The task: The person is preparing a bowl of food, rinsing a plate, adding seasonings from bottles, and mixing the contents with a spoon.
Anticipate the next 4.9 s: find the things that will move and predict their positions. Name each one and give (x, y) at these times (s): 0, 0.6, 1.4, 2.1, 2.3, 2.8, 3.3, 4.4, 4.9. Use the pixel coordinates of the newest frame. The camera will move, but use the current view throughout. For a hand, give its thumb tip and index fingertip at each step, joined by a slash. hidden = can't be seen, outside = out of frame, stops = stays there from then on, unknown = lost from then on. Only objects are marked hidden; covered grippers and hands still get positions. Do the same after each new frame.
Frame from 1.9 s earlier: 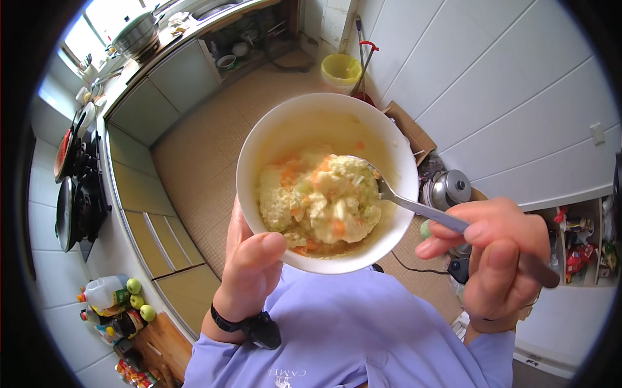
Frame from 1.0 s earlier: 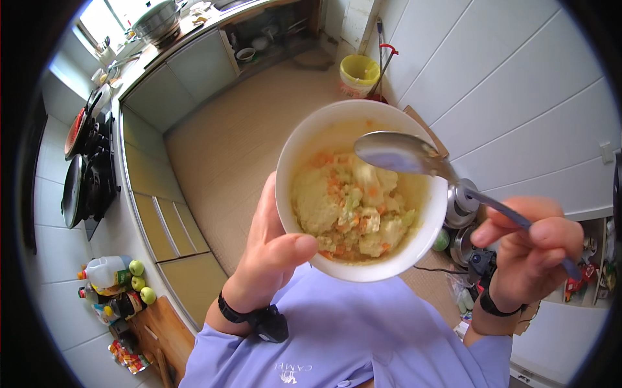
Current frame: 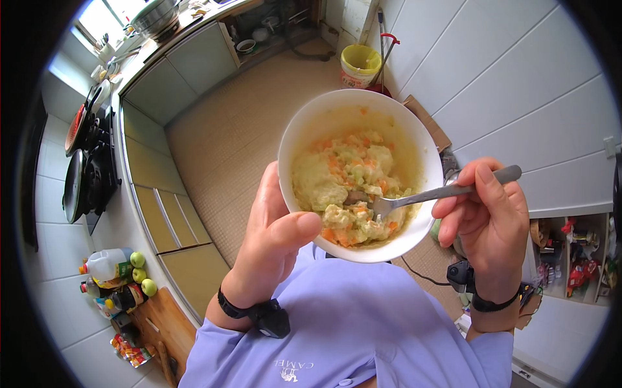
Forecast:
white bowl of steamed egg: (361, 176) (377, 215) (405, 293) (377, 272) (372, 274) (373, 258) (344, 171) (349, 170) (358, 180)
metal spoon: (428, 195) (468, 182) (570, 275) (514, 256) (504, 244) (504, 207) (474, 160) (446, 169) (432, 165)
right hand: (489, 163)/(462, 175) (546, 145)/(522, 151) (607, 165)/(593, 205) (587, 137)/(571, 165) (599, 154)/(575, 178) (603, 164)/(577, 170) (585, 192)/(545, 168) (538, 153)/(497, 155) (518, 138)/(487, 144)

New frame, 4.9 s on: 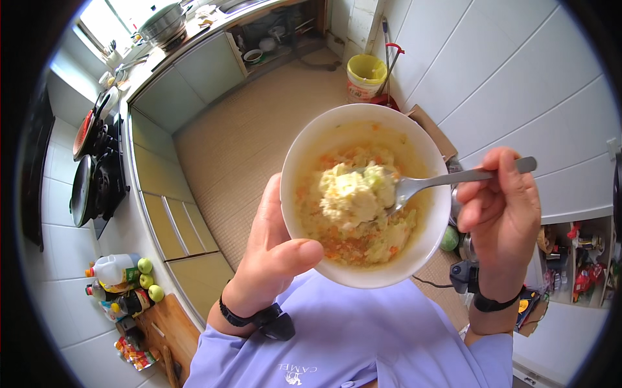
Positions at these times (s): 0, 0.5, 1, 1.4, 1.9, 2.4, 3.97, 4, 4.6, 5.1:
white bowl of steamed egg: (365, 196) (382, 246) (409, 291) (391, 287) (348, 216) (358, 211) (369, 206) stops
metal spoon: (435, 180) (498, 217) (563, 277) (542, 301) (502, 222) (436, 226) (443, 195) (442, 195) (478, 185) (446, 222)
left hand: (321, 242)/(320, 169) (270, 290)/(333, 191) (272, 371)/(360, 227) (261, 363)/(356, 233) (260, 261)/(296, 179) (289, 246)/(318, 166) (307, 230)/(330, 167) (306, 232)/(331, 168) (304, 230)/(328, 170) (304, 236)/(330, 169)
right hand: (518, 152)/(488, 159) (568, 154)/(551, 164) (605, 193)/(582, 229) (596, 163)/(582, 200) (608, 211)/(574, 194) (510, 173)/(481, 192) (515, 154)/(488, 170) (519, 153)/(492, 169) (569, 210)/(538, 186) (518, 179)/(484, 194)

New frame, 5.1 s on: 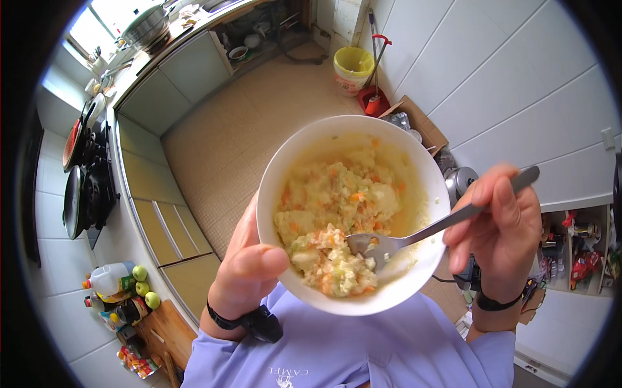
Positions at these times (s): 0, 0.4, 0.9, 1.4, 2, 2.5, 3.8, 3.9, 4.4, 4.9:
white bowl of steamed egg: (354, 215) (361, 275) (367, 321) (349, 301) (316, 299) (286, 247) (418, 229) (442, 239) (498, 266) (470, 263)
metal spoon: (437, 227) (516, 284) (574, 306) (512, 249) (418, 190) (409, 152) (521, 221) (529, 235) (547, 276) (537, 310)
left hand: (281, 252)/(312, 171) (242, 321)/(311, 207) outside/(333, 250) (240, 353)/(301, 234) (234, 353)/(273, 236) (225, 324)/(237, 222) (375, 280)/(369, 191) (405, 283)/(396, 200) (480, 275)/(472, 230) (470, 255)/(468, 231)
right hand: (516, 180)/(479, 196) (586, 158)/(572, 174) unknown

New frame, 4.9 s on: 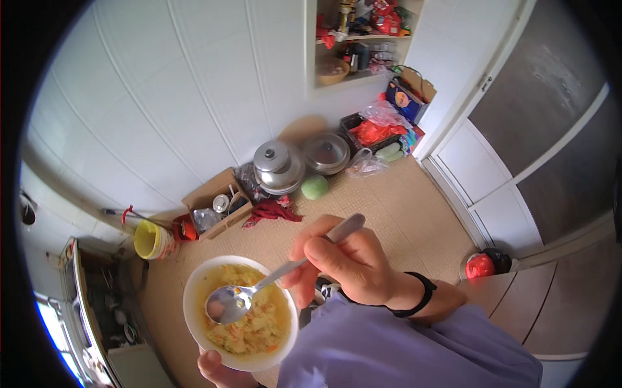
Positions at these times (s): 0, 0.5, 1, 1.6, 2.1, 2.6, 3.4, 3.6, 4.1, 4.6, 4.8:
white bowl of steamed egg: (241, 313) (282, 305) (371, 268) (366, 240) (330, 251) (330, 251) (409, 272) (416, 278) (415, 280) (342, 274) (304, 282)
metal spoon: (282, 272) (335, 278) (458, 237) (437, 208) (383, 250) (393, 215) (507, 218) (518, 207) (496, 220) (394, 196) (349, 230)
left hand: (209, 348)/(213, 309) (246, 338)/(252, 292) (346, 306)/(344, 267) (340, 284)/(324, 244) (310, 291)/(289, 249) (305, 289)/(290, 247) (362, 344)/(370, 255) (375, 353)/(382, 260) (392, 355)/(377, 269) (317, 341)/(289, 270) (281, 339)/(260, 278)
right hand: (314, 246)/(297, 255) (379, 255)/(360, 263) (477, 227)/(462, 233) (486, 190)/(465, 193) (422, 233)/(406, 235) (416, 184)/(402, 203) (516, 141)/(507, 172) (523, 141)/(519, 180) (487, 120)/(484, 155) (466, 141)/(439, 158) (436, 184)/(398, 193)

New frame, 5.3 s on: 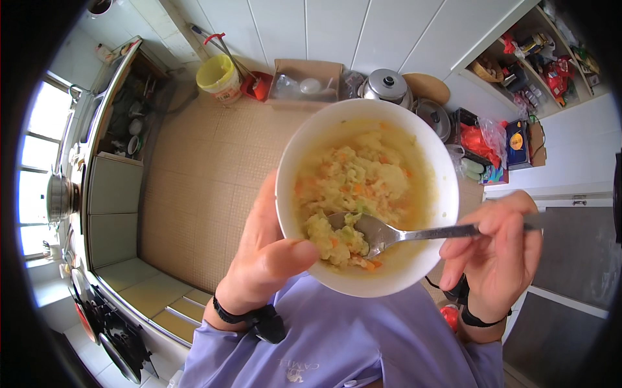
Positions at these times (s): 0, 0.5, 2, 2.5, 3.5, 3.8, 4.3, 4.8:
white bowl of steamed egg: (367, 198) (401, 166) (432, 300) (418, 295) (357, 212) (356, 209) (351, 205) (353, 201)
metal spoon: (428, 234) (486, 142) (587, 223) (565, 239) (443, 163) (450, 226) (468, 160) (441, 178)
left hand: (317, 246)/(324, 159) (374, 220)/(345, 144) outside/(362, 269) outside/(350, 266) (351, 307)/(279, 204) (339, 309)/(279, 206) (338, 307)/(277, 205) (338, 298)/(281, 202)
right hand: (520, 221)/(486, 217) (560, 139)/(534, 138) (599, 102)/(597, 150) (585, 80)/(587, 130) (525, 197)/(487, 166) (527, 236)/(502, 210) (547, 165)/(505, 149) (517, 123)/(481, 142)

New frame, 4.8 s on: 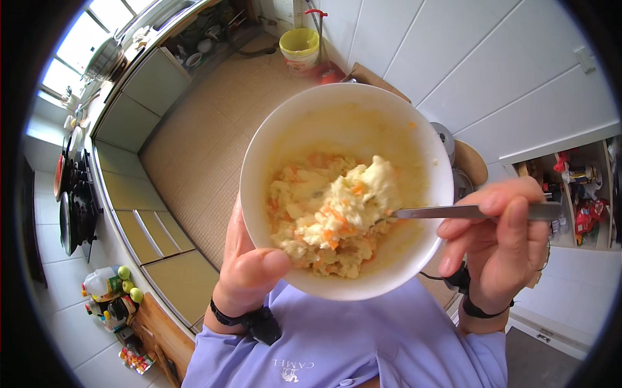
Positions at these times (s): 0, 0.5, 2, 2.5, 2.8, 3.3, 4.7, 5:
white bowl of steamed egg: (347, 191) (352, 200) (348, 196) (350, 197) (357, 205) (368, 284) (356, 212) (354, 212)
metal spoon: (432, 212) (464, 176) (452, 229) (415, 219) (450, 193) (538, 306) (421, 219) (446, 227)
left hand: (285, 256)/(289, 163) (292, 267)/(291, 159) (295, 251)/(293, 157) (300, 250)/(300, 166) (302, 257)/(304, 162) (247, 360)/(310, 222) (293, 276)/(301, 173) (287, 275)/(296, 167)
right hand: (523, 197)/(483, 201) (552, 231)/(519, 191) (557, 268)/(528, 238) (493, 190)/(462, 203) (545, 168)/(511, 172) (603, 192)/(592, 218) (514, 215)/(472, 210) (556, 225)/(511, 211)

